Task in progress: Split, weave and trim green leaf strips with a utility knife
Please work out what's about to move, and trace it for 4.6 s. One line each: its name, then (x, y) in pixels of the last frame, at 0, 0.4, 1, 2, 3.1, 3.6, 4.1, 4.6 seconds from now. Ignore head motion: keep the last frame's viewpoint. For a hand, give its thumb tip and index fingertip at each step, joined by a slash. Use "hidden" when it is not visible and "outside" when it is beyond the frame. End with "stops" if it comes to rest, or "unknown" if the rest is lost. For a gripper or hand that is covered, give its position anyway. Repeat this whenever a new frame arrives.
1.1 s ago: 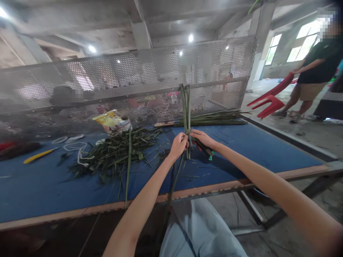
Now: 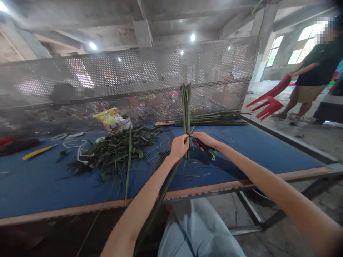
dark cutting tool with teal end: (205, 148) (205, 146) (209, 141) (206, 145) (208, 143) (206, 146) (205, 147) (208, 144)
right hand: (190, 135)/(195, 140) (191, 133)/(192, 137) (197, 126)/(195, 130) (192, 133)/(195, 137) (195, 130)/(190, 133) (190, 133)/(194, 138) (189, 134)/(192, 139) (193, 131)/(195, 135)

